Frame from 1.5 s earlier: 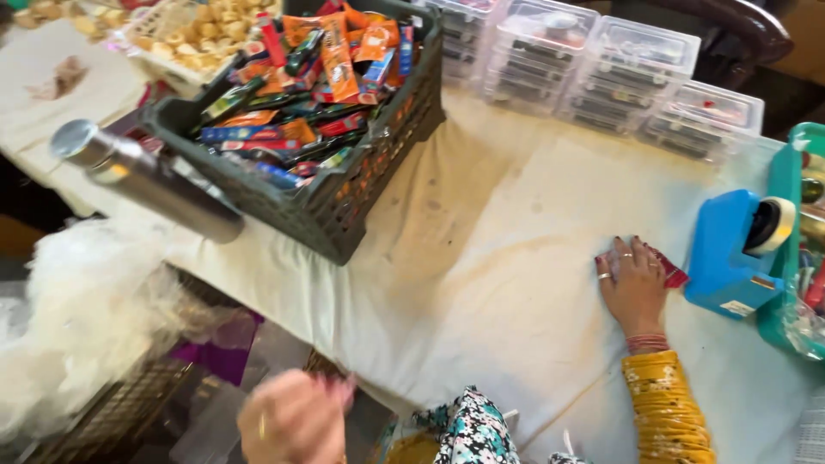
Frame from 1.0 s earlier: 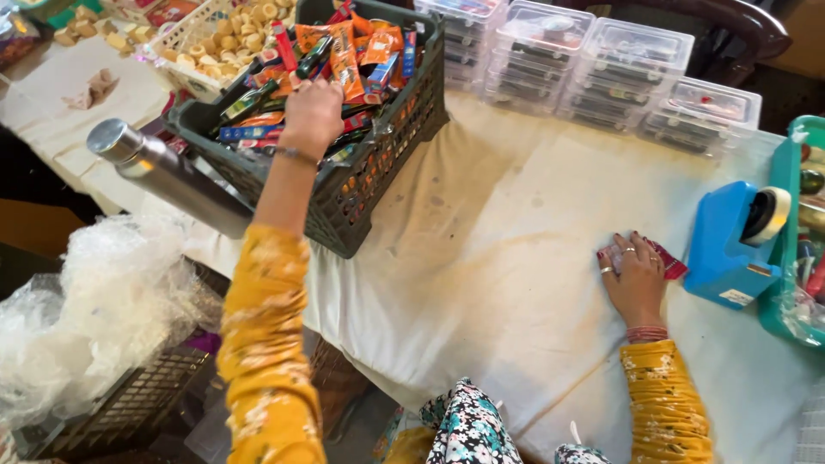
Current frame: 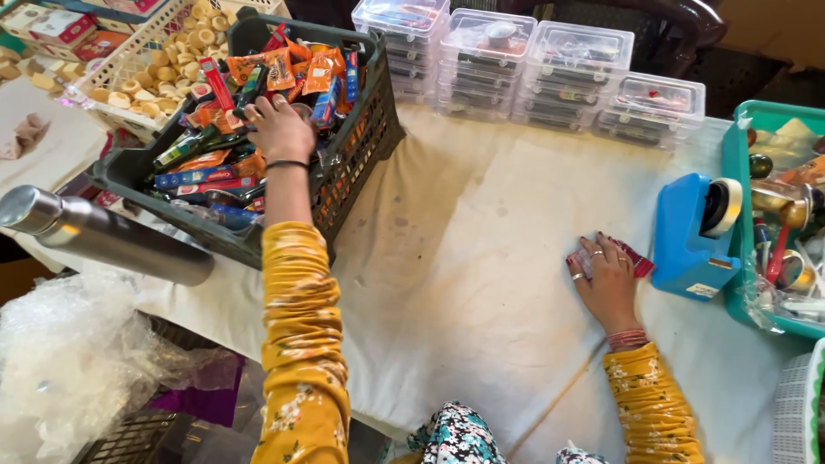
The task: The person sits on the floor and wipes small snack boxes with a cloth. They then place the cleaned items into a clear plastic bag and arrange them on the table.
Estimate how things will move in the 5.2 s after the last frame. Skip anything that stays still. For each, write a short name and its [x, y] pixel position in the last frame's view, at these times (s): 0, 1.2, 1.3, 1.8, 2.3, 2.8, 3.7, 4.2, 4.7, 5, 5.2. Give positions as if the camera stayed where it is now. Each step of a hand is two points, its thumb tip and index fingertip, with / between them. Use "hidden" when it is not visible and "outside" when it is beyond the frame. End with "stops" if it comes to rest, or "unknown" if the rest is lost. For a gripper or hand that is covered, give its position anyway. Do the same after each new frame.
red patterned cloth: [625, 259] [625, 259] [625, 259] [625, 259] [625, 259] [625, 259] [635, 263] [620, 251] [599, 255] [539, 275] [565, 267]
small dark green bottle: hidden [528, 264] [554, 280] [551, 299] [551, 299] [551, 299] [551, 299] [551, 299] [549, 284] [522, 283] [534, 278]
orange sachet: hidden [539, 233] [552, 250] [529, 247] [529, 247] [529, 247] [541, 261] [480, 224] stops
small red and blue toothpaste box: hidden hidden hidden hidden hidden hidden [504, 225] [460, 200] stops
left hand: [307, 115]/[275, 95] [539, 222]/[542, 221] [553, 234]/[558, 229] [404, 101]/[391, 76] [354, 132]/[338, 123] [358, 108]/[328, 88] [534, 268]/[537, 241] [524, 270]/[515, 237] [534, 293]/[530, 276] [524, 287]/[515, 269] [528, 288]/[522, 275]
right hand: [574, 263]/[585, 239] [578, 262]/[589, 238] [580, 262]/[591, 238] [576, 262]/[588, 238] [578, 263]/[590, 239] [577, 260]/[588, 237] [591, 260]/[613, 236] [606, 263]/[615, 244] [596, 271]/[589, 249] [530, 288]/[527, 273] [553, 275]/[555, 261]

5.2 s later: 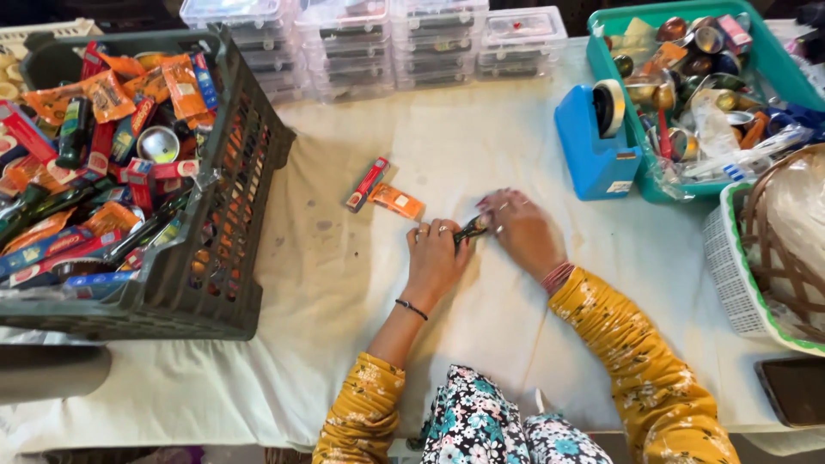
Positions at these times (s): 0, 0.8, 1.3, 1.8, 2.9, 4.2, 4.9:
red patterned cloth: [495, 205] [483, 198] [471, 209] [486, 197] [497, 210] [497, 210] [469, 213]
small dark green bottle: [469, 231] [461, 232] [466, 225] [472, 217] [473, 226] [473, 226] [483, 210]
left hand: [467, 243]/[456, 233] [464, 238]/[451, 228] [459, 223]/[451, 222] [453, 219]/[449, 230] unknown
right hand: [486, 220]/[482, 206] [483, 226]/[473, 213] [483, 225]/[469, 199] [495, 215]/[485, 206] [449, 163]/[447, 118] [386, 435]/[368, 441] [481, 237]/[469, 225]

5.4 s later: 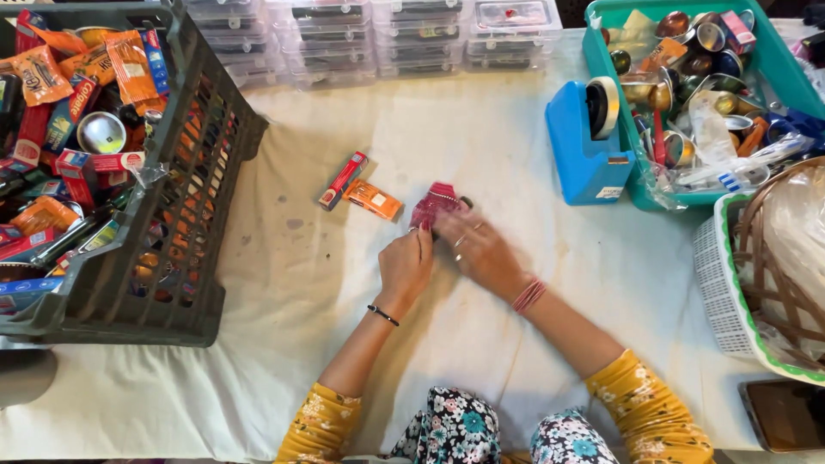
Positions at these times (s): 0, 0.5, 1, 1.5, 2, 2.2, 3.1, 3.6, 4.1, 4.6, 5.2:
red patterned cloth: [438, 206] [458, 197] [449, 224] [452, 227] [461, 222] [469, 209] [479, 223] [478, 219] [464, 226] stops
small dark green bottle: [451, 213] [445, 227] [426, 225] [427, 224] [418, 224] [433, 221] [452, 244] [465, 227] [450, 214] [445, 206] [465, 220]
left hand: [426, 229]/[425, 244] [427, 227]/[425, 243] [404, 220]/[416, 233] [441, 234]/[427, 208] [420, 224]/[411, 201] [440, 237]/[415, 200] [436, 240]/[437, 259] [458, 248]/[443, 241] [452, 245]/[441, 231] [455, 246]/[437, 240] [464, 253]/[441, 250]
right hand: [459, 240]/[442, 223] [472, 236]/[464, 226] [462, 229]/[453, 218] [463, 226]/[449, 222] [482, 213]/[476, 206] [484, 213]/[484, 193] [483, 218]/[479, 214] [505, 198]/[482, 210] [459, 228]/[452, 208] [474, 224]/[456, 208] [477, 212]/[459, 202]

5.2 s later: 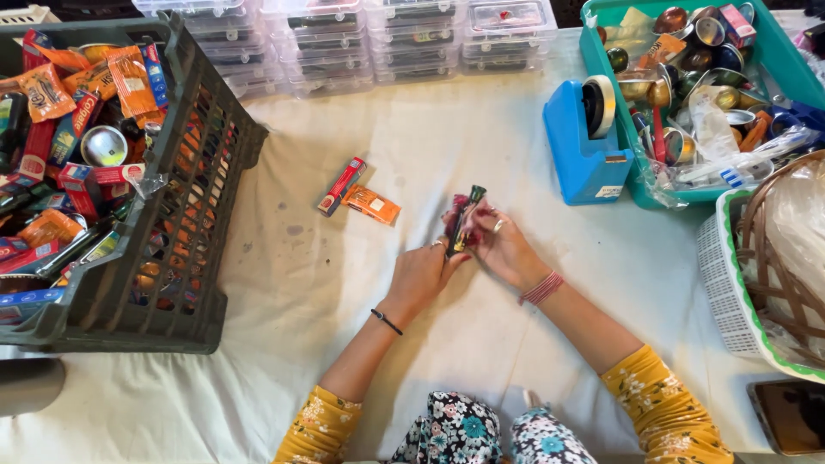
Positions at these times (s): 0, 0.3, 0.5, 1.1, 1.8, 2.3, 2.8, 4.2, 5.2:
red patterned cloth: [464, 222] [473, 223] [456, 235] [474, 235] [513, 192] [439, 245] [448, 223] [454, 222] [456, 220]
small dark green bottle: [465, 222] [471, 218] [463, 204] [450, 211] [503, 169] stops
small red and blue toothpaste box: [342, 186] [342, 186] [342, 186] [342, 186] [336, 191] [449, 224] [444, 222] [434, 236] [435, 237]
left hand: [465, 254]/[442, 252] [467, 254]/[449, 273] [459, 244]/[440, 272] [448, 237]/[433, 223] [336, 215]/[333, 199] [441, 256]/[425, 217] [437, 254]/[416, 209] [441, 251]/[427, 227] [439, 253]/[426, 222]
right hand: [477, 214]/[458, 204] [489, 206]/[457, 207] [473, 223]/[464, 227] [480, 215]/[469, 218] [510, 200]/[514, 170] [457, 263]/[441, 244] [453, 258]/[442, 233] [458, 247]/[443, 232] [458, 244]/[448, 230]

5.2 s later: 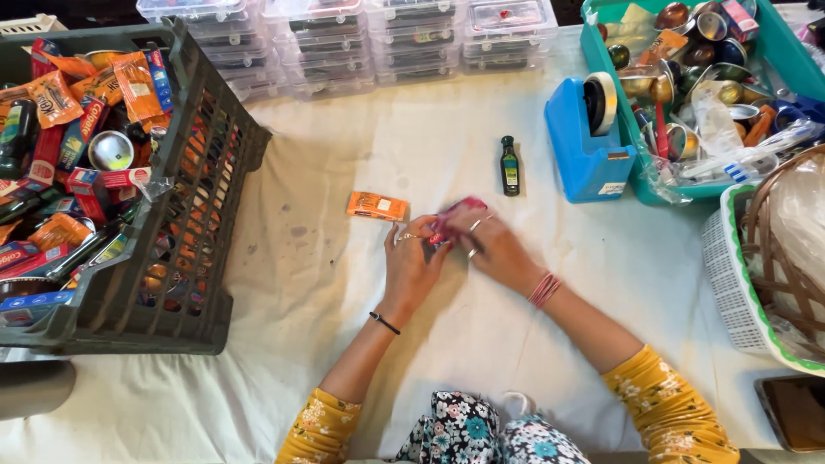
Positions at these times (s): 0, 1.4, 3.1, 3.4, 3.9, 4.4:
red patterned cloth: [462, 215] [467, 223] [469, 226] [468, 222] [480, 221] [483, 220]
small red and blue toothpaste box: [441, 232] [463, 218] [463, 220] [463, 220] [461, 224] [472, 242]
left hand: [445, 248]/[432, 218] [470, 261]/[446, 268] outside [457, 312]/[452, 277] [482, 269]/[466, 200] [494, 271]/[457, 196]
right hand: [464, 238]/[453, 225] [482, 216]/[468, 214] [475, 218]/[465, 215] [475, 215]/[462, 204] [477, 217]/[461, 206] [476, 226]/[462, 216]

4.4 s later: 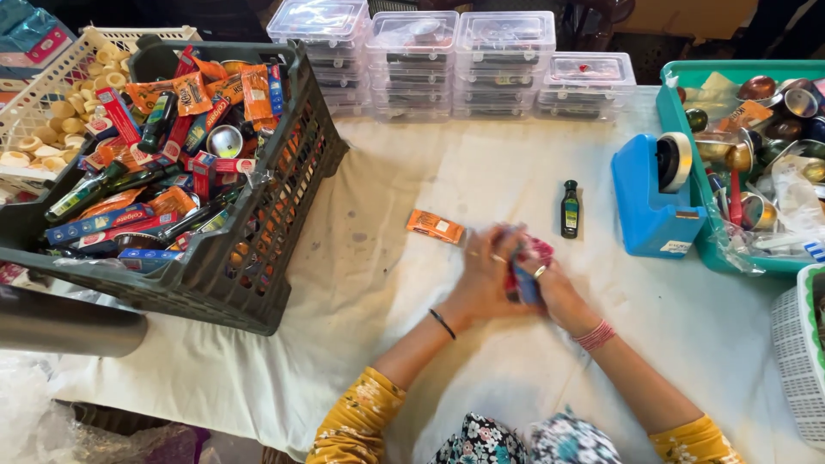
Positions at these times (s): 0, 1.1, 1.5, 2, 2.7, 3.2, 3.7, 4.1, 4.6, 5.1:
red patterned cloth: [534, 254] [530, 249] [534, 252] [539, 255] [553, 226] [552, 219] [534, 222] [538, 231] [550, 217] [579, 211]
small dark green bottle: [570, 210] [570, 210] [570, 210] [570, 210] [570, 210] [570, 210] [570, 210] [570, 210] [570, 210] [585, 194]
small red and blue toothpaste box: [521, 273] [523, 267] [529, 258] [522, 246] [530, 250] [537, 250] [535, 248] [524, 221] [538, 212] hidden
left hand: [539, 304]/[513, 225] [542, 310]/[517, 230] [543, 302]/[528, 234] [537, 286]/[519, 230] [518, 262]/[511, 241] [531, 279]/[514, 261] [536, 290]/[518, 261] [528, 265]/[512, 229] [468, 241]/[466, 220] [442, 237]/[432, 220]
right hand: [526, 258]/[513, 247] [535, 250]/[519, 240] [542, 244]/[521, 238] [539, 247]/[526, 235] [574, 229]/[563, 230] [574, 228]/[554, 219] [560, 230]/[532, 226] [530, 238]/[521, 237] [558, 249]/[558, 217] [583, 230]/[591, 221]

